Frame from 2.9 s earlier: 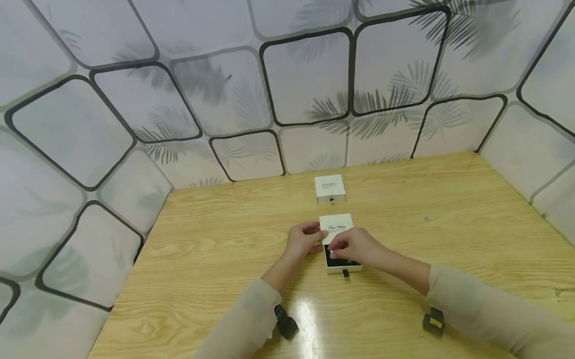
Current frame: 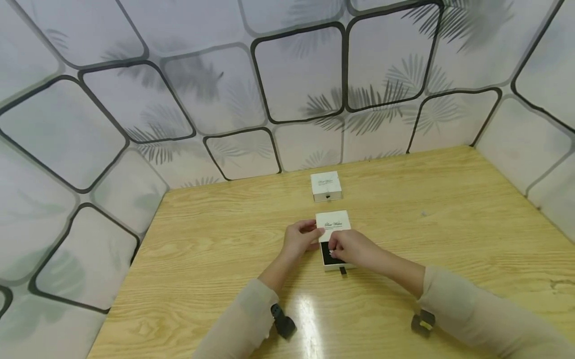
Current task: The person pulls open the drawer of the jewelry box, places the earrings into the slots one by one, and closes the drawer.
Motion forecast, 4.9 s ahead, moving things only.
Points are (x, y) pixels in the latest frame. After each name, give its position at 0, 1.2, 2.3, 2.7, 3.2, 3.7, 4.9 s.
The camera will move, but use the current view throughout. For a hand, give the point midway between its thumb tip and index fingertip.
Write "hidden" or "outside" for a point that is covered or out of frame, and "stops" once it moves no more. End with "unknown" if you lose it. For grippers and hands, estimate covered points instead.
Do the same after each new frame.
right hand: (331, 252) (330, 252) (337, 246) (348, 238) (362, 229) (374, 221) (412, 205)

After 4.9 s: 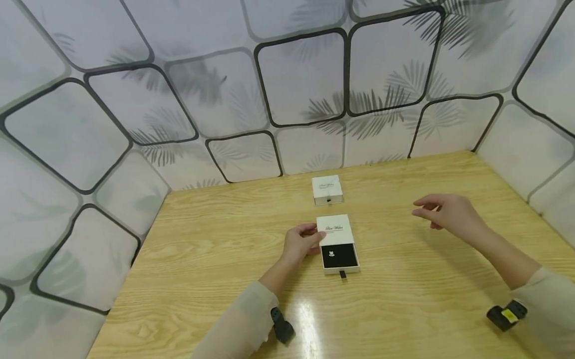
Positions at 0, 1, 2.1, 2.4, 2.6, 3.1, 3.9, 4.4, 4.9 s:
small silver earring: (424, 218) (424, 218) (417, 219) (412, 226) (411, 227) (405, 227) (394, 236) (389, 243) (378, 243)
right hand: (413, 209) (421, 210) (416, 219) (411, 225) (410, 226) (405, 227) (392, 238) (386, 243) (375, 244)

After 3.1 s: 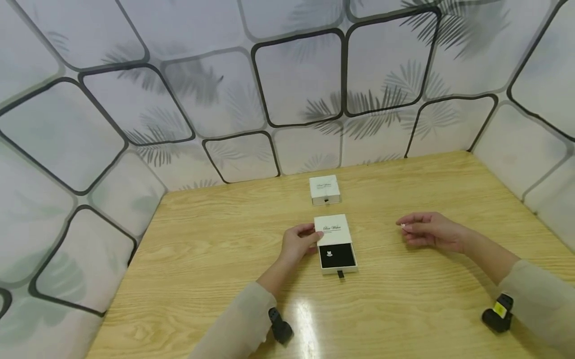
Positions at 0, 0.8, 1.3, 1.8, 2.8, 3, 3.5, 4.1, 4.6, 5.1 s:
small silver earring: (402, 226) (391, 236) (386, 243) (375, 243) (350, 248) (347, 248) (344, 250) stops
right hand: (402, 227) (389, 237) (384, 243) (373, 244) (347, 247) (345, 248) (341, 251) (339, 251) (338, 255) (340, 255)

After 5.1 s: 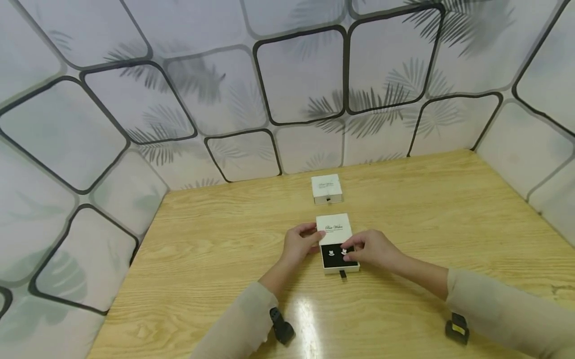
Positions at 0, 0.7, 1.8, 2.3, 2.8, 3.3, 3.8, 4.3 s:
right hand: (343, 254) (344, 252) (345, 250) (353, 246) (359, 258) (360, 269) (359, 275) (348, 276)

